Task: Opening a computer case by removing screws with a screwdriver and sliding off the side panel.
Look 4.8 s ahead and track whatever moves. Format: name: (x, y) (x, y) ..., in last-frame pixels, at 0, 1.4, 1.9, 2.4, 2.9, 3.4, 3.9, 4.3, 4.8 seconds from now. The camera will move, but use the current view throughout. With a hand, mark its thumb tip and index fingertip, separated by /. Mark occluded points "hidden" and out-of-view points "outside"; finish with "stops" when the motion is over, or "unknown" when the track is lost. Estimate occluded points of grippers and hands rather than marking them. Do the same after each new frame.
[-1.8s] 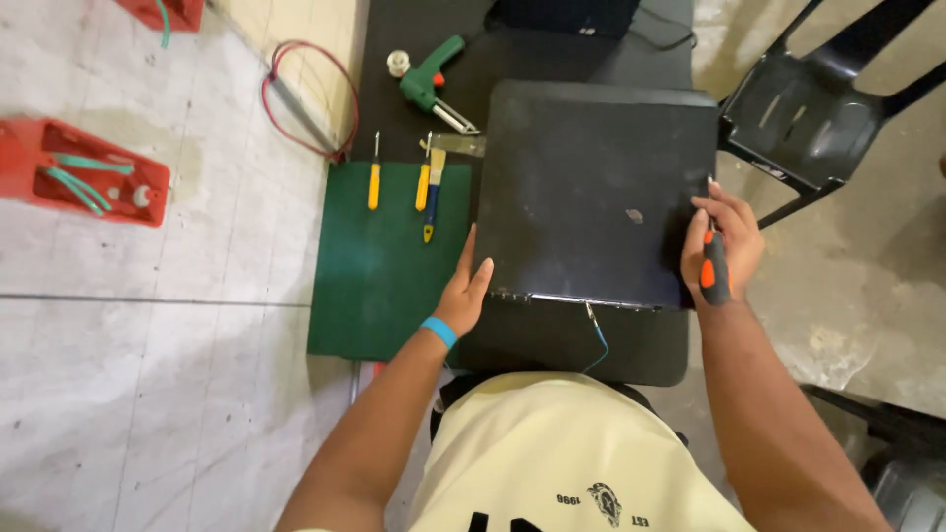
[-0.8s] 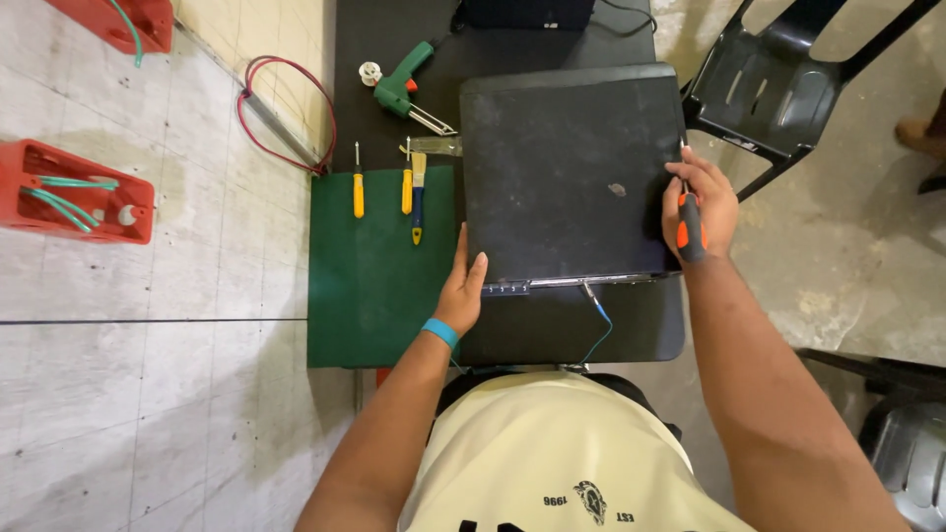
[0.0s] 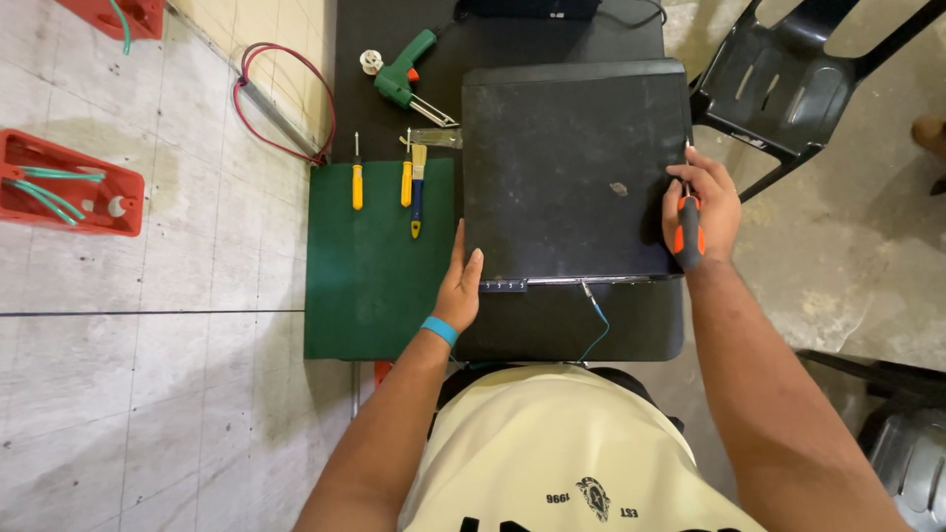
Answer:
orange and black screwdriver: (687, 210) (663, 394) (630, 383) (600, 375) (561, 356) (556, 357) (552, 358) (549, 360) (540, 359)
left hand: (480, 253)/(466, 223) (494, 237)/(499, 215) (528, 283)/(537, 237) (528, 276)/(539, 233) (535, 295)/(540, 227) stops
right hand: (679, 183)/(671, 172) (657, 383)/(641, 381) (658, 396)/(626, 382) (594, 412)/(592, 390) (560, 393)/(549, 365) (552, 401)/(552, 361) (547, 403)/(548, 362) (542, 408)/(547, 363) (534, 414)/(535, 361)

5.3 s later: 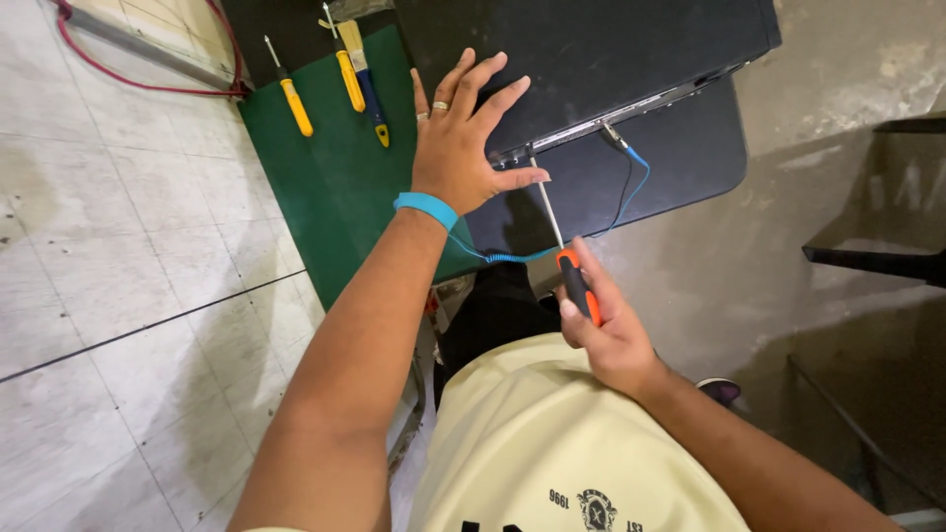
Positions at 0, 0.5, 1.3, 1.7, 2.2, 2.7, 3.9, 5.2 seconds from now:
orange and black screwdriver: (566, 256) (580, 246) (609, 240) (611, 248) (598, 255) (601, 251) (606, 256) (615, 252)
left hand: (549, 177)/(528, 86) (551, 173)/(529, 84) (505, 126)/(532, 89) (511, 157)/(528, 129) (613, 257)/(609, 253) (540, 177)/(539, 194) (535, 162)/(574, 90) (540, 160)/(578, 89)
right hand: (569, 303)/(579, 239) (583, 276)/(583, 244) (618, 265)/(618, 241) (662, 267)/(626, 299) (596, 313)/(614, 275) (606, 298)/(631, 277) (634, 292)/(646, 261) (673, 286)/(652, 252)

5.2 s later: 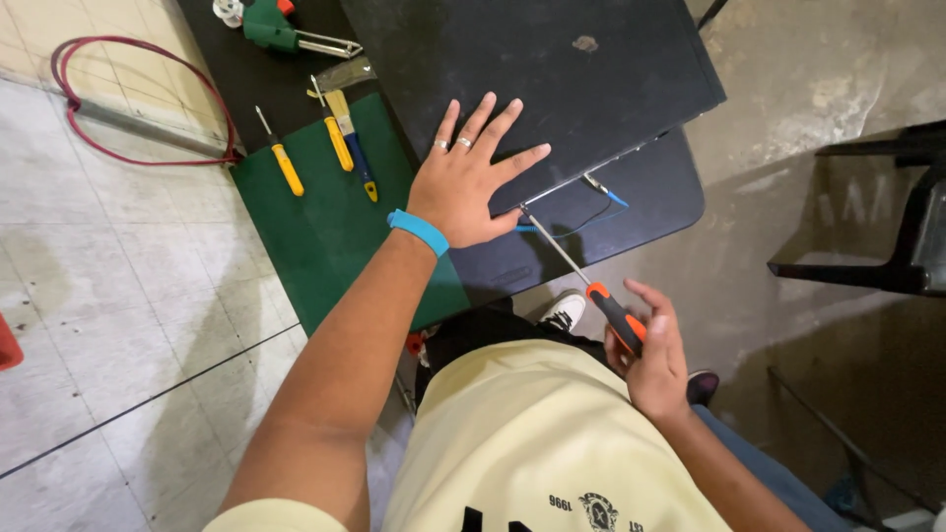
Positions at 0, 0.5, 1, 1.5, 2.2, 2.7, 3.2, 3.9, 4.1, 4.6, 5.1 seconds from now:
orange and black screwdriver: (594, 290) (588, 296) (588, 295) (584, 294) (595, 287) (588, 292) (582, 294) (592, 290) (591, 289) (595, 290) (646, 290)
left hand: (519, 209)/(549, 148) (520, 213)/(548, 148) (519, 212)/(548, 147) (520, 212)/(549, 148) (521, 210)/(547, 148) (513, 213)/(543, 148) (515, 212)/(543, 147) (519, 211)/(542, 181) (524, 208)/(528, 200) (525, 205)/(518, 204) (556, 243)/(552, 244)
right hand: (649, 319)/(628, 288) (602, 340)/(615, 308) (602, 339)/(620, 310) (620, 320)/(605, 344) (636, 315)/(618, 300) (603, 343)/(608, 303) (613, 321)/(587, 330) (621, 322)/(616, 303) (619, 322)/(618, 302) (614, 327)/(614, 308) (657, 331)/(665, 312)

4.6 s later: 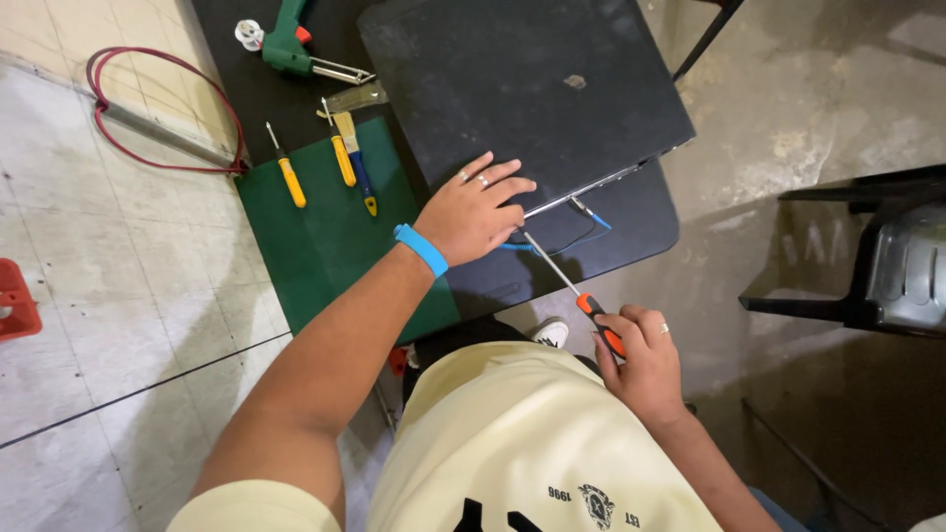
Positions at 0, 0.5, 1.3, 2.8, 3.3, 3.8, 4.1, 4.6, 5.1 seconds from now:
orange and black screwdriver: (582, 301) (634, 307) (628, 317) (669, 240) (671, 239) (673, 237) (393, 240) (405, 250) (371, 218)
left hand: (519, 220)/(513, 218) (547, 254)/(543, 256) (410, 267)/(429, 288) (382, 244)/(383, 248) (339, 218)/(353, 220) (402, 213)/(418, 230) (402, 262)/(409, 265) (403, 284)/(410, 291) (420, 244)/(415, 243)
right hand: (599, 337)/(600, 318) (639, 340)/(646, 323) (630, 337)/(619, 319) (674, 259)/(671, 242) unknown

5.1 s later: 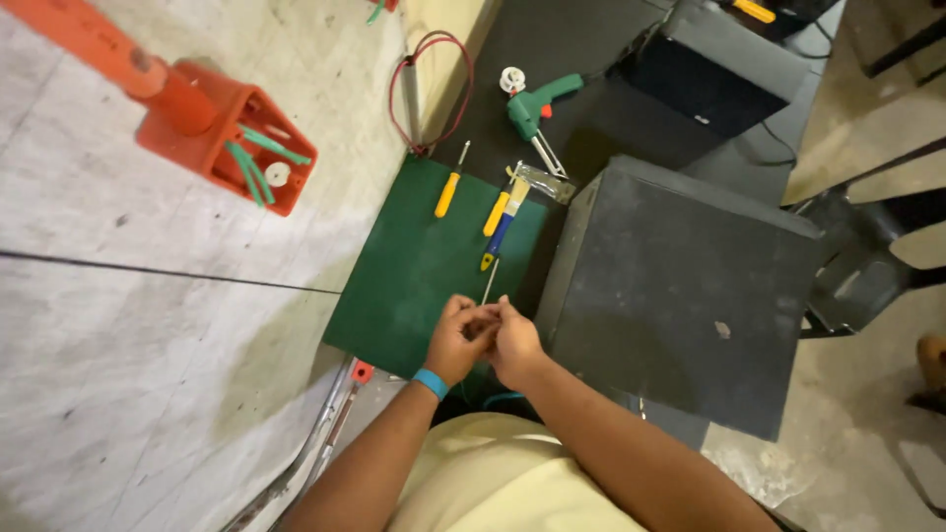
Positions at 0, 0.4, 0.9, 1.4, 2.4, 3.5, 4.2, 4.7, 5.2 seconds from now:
yellow-handled screwdriver: (452, 182) (452, 182) (452, 182) (452, 182) (452, 182) (456, 180) (487, 213) (531, 149) (564, 139)
yellow-handled screwdriver: (501, 202) (501, 202) (501, 202) (501, 202) (501, 202) (501, 202) (498, 216) (541, 157) (569, 149)
small clear plastic bag: (545, 183) (545, 183) (555, 194) (542, 184) (656, 156) stops
left hand: (495, 326)/(492, 320) (577, 336)/(588, 329) (532, 198)/(543, 185) (505, 184)/(522, 177) (613, 141)/(606, 156) (460, 202)/(457, 185) (484, 244)/(473, 228) (515, 169)/(513, 150) (542, 138)/(549, 131)
right hand: (504, 301)/(474, 313) (608, 324)/(603, 352) (698, 370)/(697, 410) (692, 367)/(688, 404) (691, 366)/(690, 403) (687, 368)/(685, 405) stops

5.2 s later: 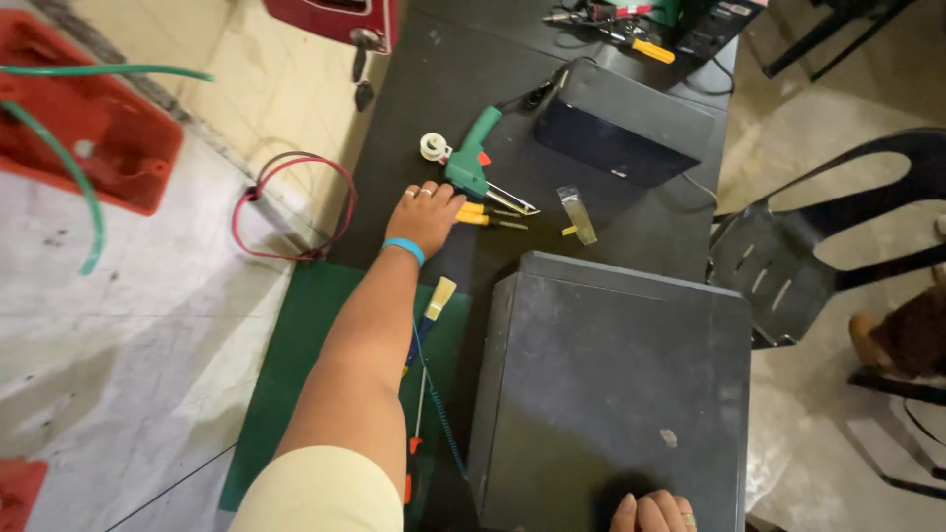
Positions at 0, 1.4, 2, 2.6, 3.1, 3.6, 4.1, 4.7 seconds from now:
left hand: (453, 209)/(459, 199) (479, 256)/(480, 261) (417, 313)/(413, 316) (509, 477)/(513, 470) (514, 479)/(519, 473) (347, 298)/(347, 294) (350, 293)/(346, 285) (387, 413)/(375, 392)
right hand: (637, 494)/outside (635, 495)/outside (652, 498)/(633, 492) (519, 452)/(516, 406) (534, 463)/(511, 430) (614, 464)/(600, 446) (606, 463)/(594, 448) (599, 474)/(585, 467)

